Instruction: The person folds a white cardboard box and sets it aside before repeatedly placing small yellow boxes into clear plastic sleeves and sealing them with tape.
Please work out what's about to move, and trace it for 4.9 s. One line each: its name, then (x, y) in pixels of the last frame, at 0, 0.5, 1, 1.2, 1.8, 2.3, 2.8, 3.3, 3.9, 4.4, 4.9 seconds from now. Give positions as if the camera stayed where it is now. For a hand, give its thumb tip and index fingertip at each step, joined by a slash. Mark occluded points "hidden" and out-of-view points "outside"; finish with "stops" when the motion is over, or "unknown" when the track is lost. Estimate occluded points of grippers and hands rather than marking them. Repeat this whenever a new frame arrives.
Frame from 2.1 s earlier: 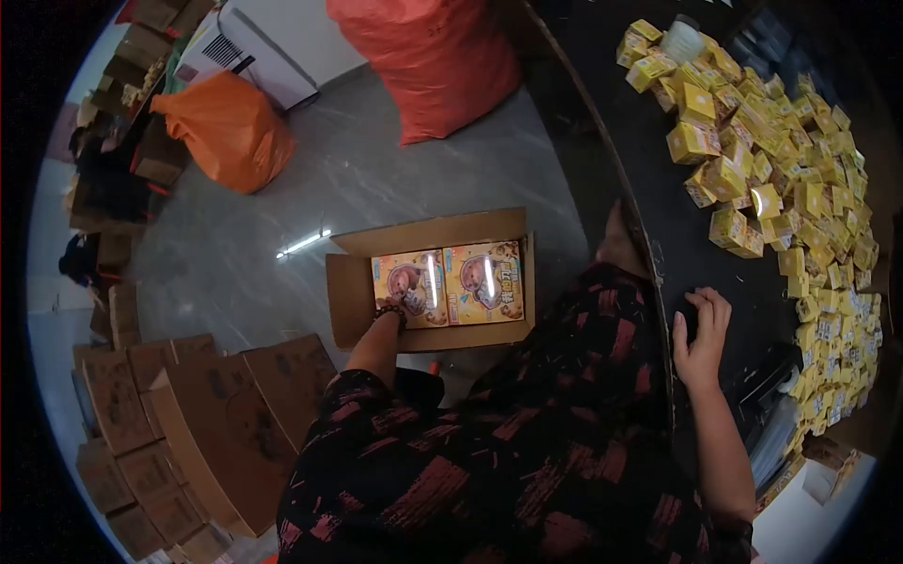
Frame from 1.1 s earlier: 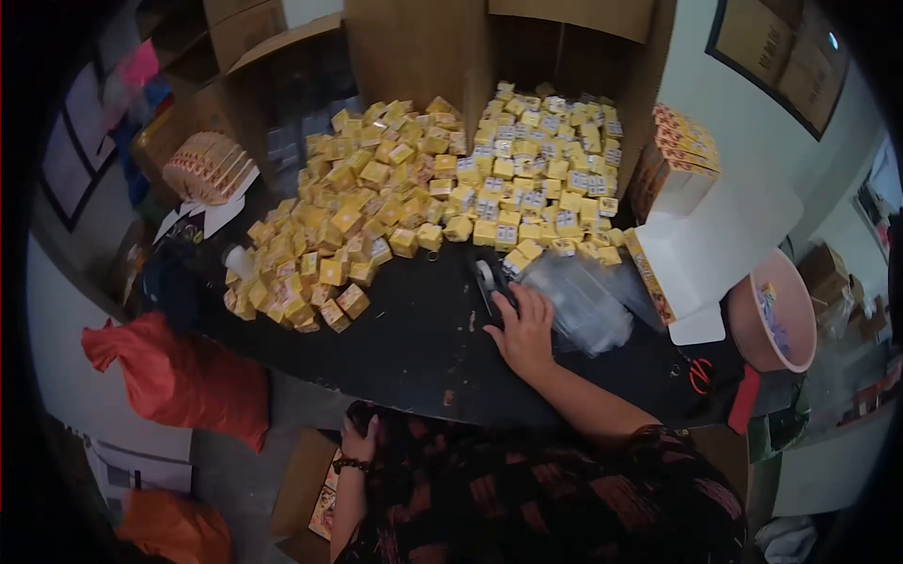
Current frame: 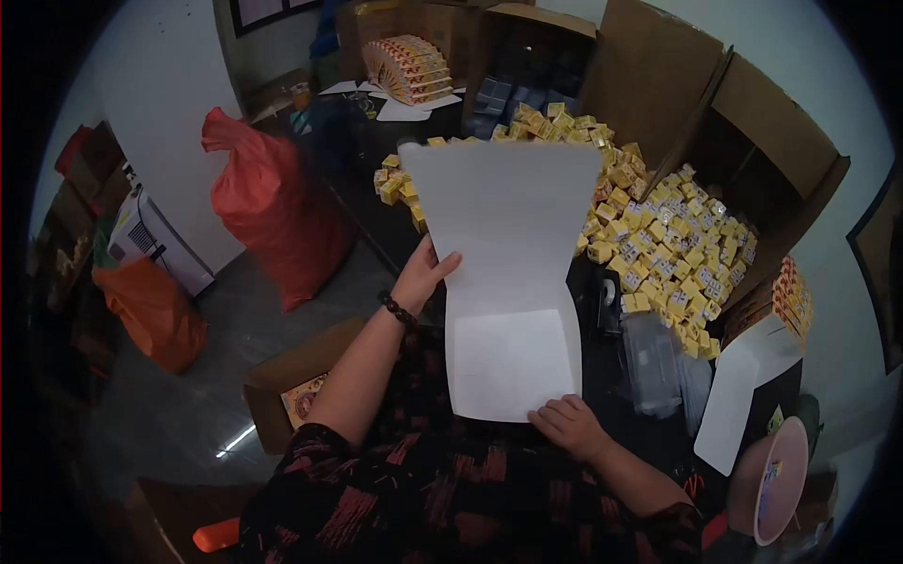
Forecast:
white cardboard display box: (508, 286) (517, 301) (497, 307) (395, 243) (368, 188) stops
left hand: (455, 252)/(455, 237) (459, 269)/(468, 278) (449, 297)/(454, 300) (349, 264)/(364, 267) (321, 189)/(331, 194) (291, 239)/(314, 243) (433, 336)/(415, 327) (452, 348)/(440, 329) (452, 360)/(442, 333) (450, 376)/(447, 348) unknown
right hand: (548, 425)/(535, 411) (557, 293)/(555, 297) (534, 297)/(548, 287) (529, 300)/(549, 274) (515, 346)/(522, 347) (516, 350)/(523, 355) (605, 358)/(621, 338) (662, 326)/(700, 300) (710, 378)/(721, 370) (684, 418)/(702, 372) (674, 369)/(687, 348)

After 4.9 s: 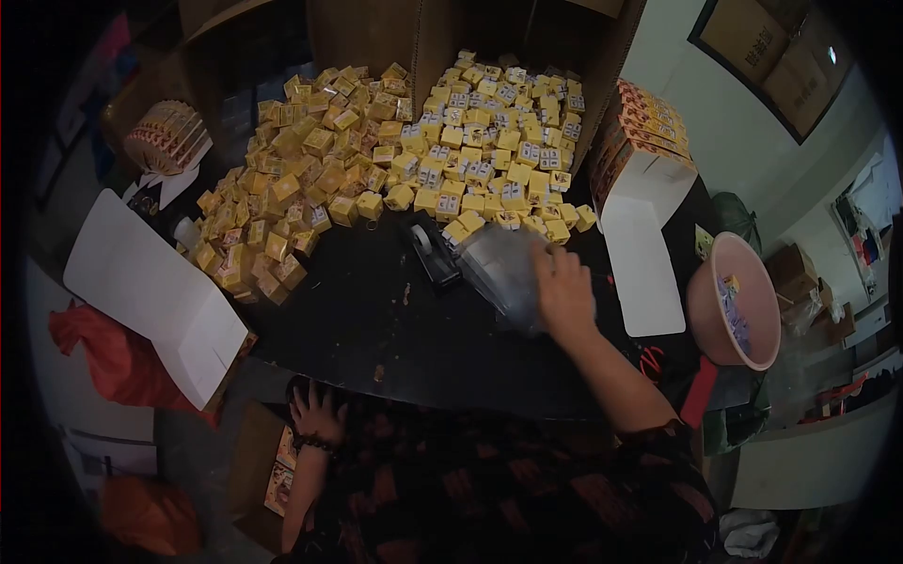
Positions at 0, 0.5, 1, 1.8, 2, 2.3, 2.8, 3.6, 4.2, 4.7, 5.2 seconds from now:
clear plastic sleeve: hidden hidden (522, 269) (381, 374) (360, 384) (345, 418) (239, 348) (316, 311) (335, 321) (336, 375) (340, 388)
small yellow box: (289, 272) (289, 272) (289, 272) (289, 272) (289, 272) (289, 272) (313, 319) (379, 324) (341, 322) (343, 390) (349, 392)
right hand: (542, 278)/(544, 246) (539, 255)/(556, 237) (559, 268)/(567, 260) (413, 382)/(401, 365) (392, 415)/(374, 395) (310, 326)/(291, 300) (307, 311)/(300, 281) (378, 348)/(386, 298) (360, 339)/(364, 295) (356, 388)/(336, 362) (346, 369)/(340, 364)

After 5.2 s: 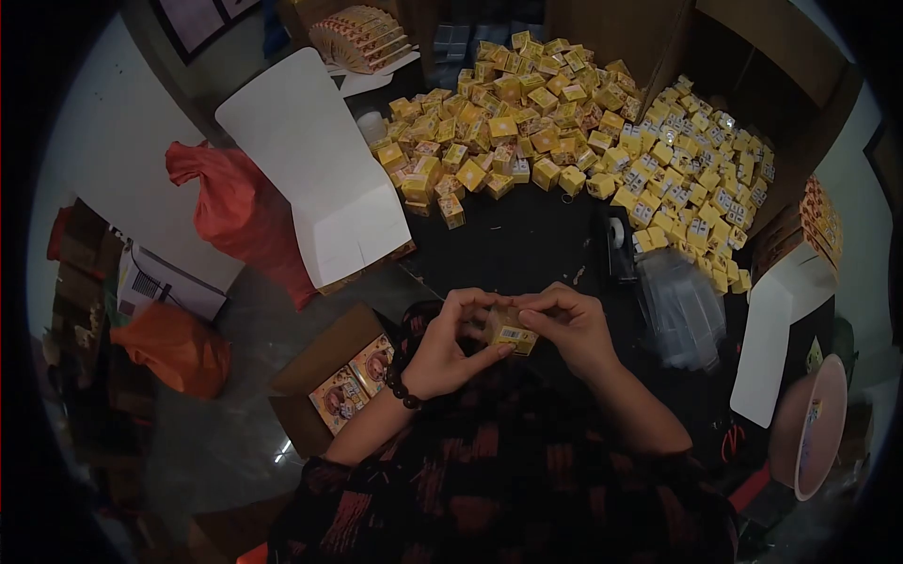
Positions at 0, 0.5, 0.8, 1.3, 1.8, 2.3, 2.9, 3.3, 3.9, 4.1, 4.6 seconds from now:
black tape dispenser: (618, 245) (614, 240) (561, 237) (513, 242) stops
clear plastic sleeve: (511, 331) (494, 330) (475, 338) (468, 385) (509, 309) (519, 329) (519, 322) (520, 321) (520, 338) (524, 350) (524, 350)
small yellow box: (515, 338) (488, 326) (469, 335) (453, 380) (497, 319) (500, 342) (502, 336) (504, 336) (518, 363) stops
yellow keychain toy with white keys: (601, 186) (601, 186) (601, 186) (599, 181) (551, 289) (528, 327) (521, 323) (520, 322) (520, 333) (522, 343) (524, 342)
left hand: (507, 348)/(493, 299) (482, 336)/(470, 312) (469, 350)/(463, 313) (452, 382)/(464, 341) (504, 341)/(512, 279) (510, 363)/(528, 301) (521, 356)/(531, 291) (527, 360)/(532, 289) (511, 320)/(544, 311) (508, 325)/(541, 316) (533, 367)/(546, 328)
right hand: (527, 316)/(522, 309) (601, 250)/(639, 211) (554, 253)/(585, 205) (563, 188)/(581, 172) (556, 310)/(548, 272) (551, 343)/(539, 309) (549, 340)/(547, 329) (543, 340)/(539, 328) stops

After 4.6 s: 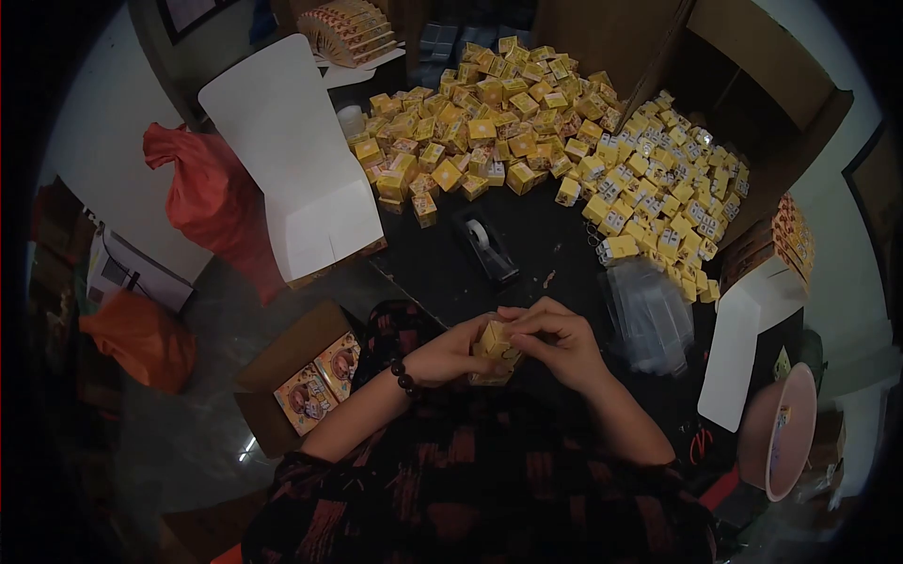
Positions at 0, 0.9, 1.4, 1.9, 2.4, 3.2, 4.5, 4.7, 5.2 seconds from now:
clear plastic sleeve: (495, 351) (476, 304) (486, 309) (476, 295) (458, 264) (466, 269) (476, 271) (471, 267) (478, 277)
small yellow box: (490, 371) (470, 321) (484, 322) (474, 313) (466, 282) (477, 288) (482, 287) (482, 282) (490, 295)
yellow keychain toy with white keys: (497, 343) (480, 298) (489, 303) (479, 287) (453, 251) (459, 258) (472, 259) (465, 257) (471, 265)
yellow keychain toy with white keys: (569, 190) (569, 190) (569, 190) (567, 190) (554, 198) (567, 276) (568, 241) stops
left hand: (504, 368)/(517, 330) (478, 278)/(492, 269) (486, 302)/(494, 282) (471, 268)/(488, 261) (437, 233)/(477, 241) (419, 238)/(474, 234) (450, 241)/(486, 245) (431, 240)/(474, 237) (432, 248)/(480, 244)
right hand: (515, 341)/(507, 328) (517, 280)/(516, 284) (500, 320)/(499, 335) (564, 202)/(570, 187) (551, 194)/(555, 187) (561, 271)/(564, 266) (517, 275)/(515, 281) (504, 293)/(497, 302) (509, 314)/(502, 323)

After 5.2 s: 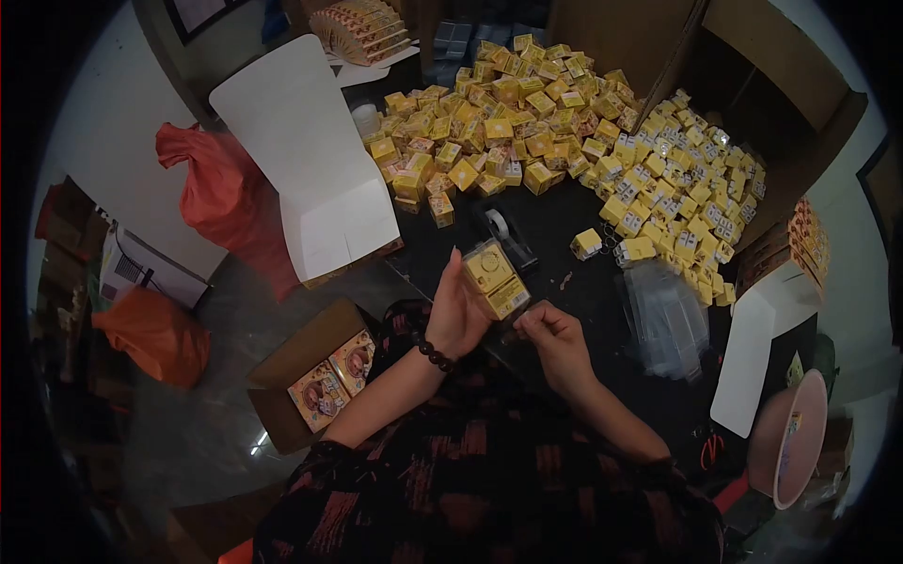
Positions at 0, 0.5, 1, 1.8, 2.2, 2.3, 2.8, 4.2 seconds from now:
clear plastic sleeve: (495, 279) (490, 283) (494, 289) (495, 306) (497, 341) (495, 342) (439, 247) (425, 242)
small yellow box: (506, 298) (503, 300) (507, 309) (506, 327) (502, 359) (498, 361) (432, 258) (415, 249)
yellow keychain toy with white keys: (488, 268) (484, 273) (486, 280) (489, 297) (496, 334) (493, 335) (441, 243) (433, 236)
left hand: (449, 250)/(497, 246) (448, 256)/(498, 250) (445, 262)/(496, 252) (450, 275)/(500, 263) (482, 303)/(512, 293) (478, 305)/(506, 299) (445, 266)/(426, 232) (427, 263)/(423, 239)
right hand: (525, 317)/(518, 326) (521, 319)/(521, 314) (520, 326)/(542, 298) (520, 333)/(531, 325) (506, 325)/(500, 300) (503, 324)/(499, 293) (513, 268)/(537, 244) (574, 266)/(592, 235)

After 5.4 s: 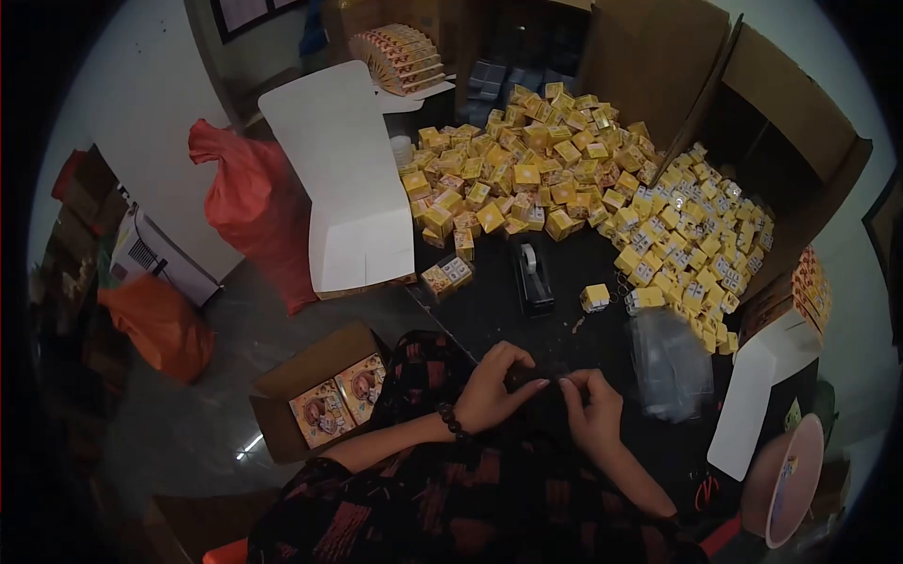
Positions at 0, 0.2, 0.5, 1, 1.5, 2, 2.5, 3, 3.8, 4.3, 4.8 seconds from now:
yellow keychain toy with white keys: (594, 298) (594, 298) (594, 298) (594, 298) (594, 298) (594, 298) (594, 298) (594, 298) (591, 296) (551, 354) (527, 358)
clear plastic sleeve: (543, 392) (531, 398) (524, 415) (513, 425) (452, 308) (502, 324) (530, 350) (520, 370) (503, 416) (503, 357) (527, 358)
small yellow box: (490, 217) (490, 217) (490, 217) (490, 217) (492, 240) (530, 318) (533, 351) (521, 376) (485, 400) (491, 362) (506, 366)
left hand: (543, 384)/(535, 358) (523, 398)/(515, 391) (504, 428)/(495, 428) (474, 429)/(484, 425) (429, 344)/(431, 311) (492, 362)/(494, 321) (507, 392)/(512, 356) (516, 385)/(507, 340) (475, 406)/(480, 382) (497, 379)/(506, 331) (505, 370)/(525, 326)
right hand: (564, 383)/(571, 380) (548, 396)/(544, 378) (529, 431)/(503, 402) (480, 271)/(464, 241) (499, 255)/(497, 226) (531, 340)/(539, 304) (550, 363)/(557, 331) (535, 363)/(532, 354) (591, 306)/(591, 275) (559, 354)/(556, 333) (541, 369)/(556, 358)

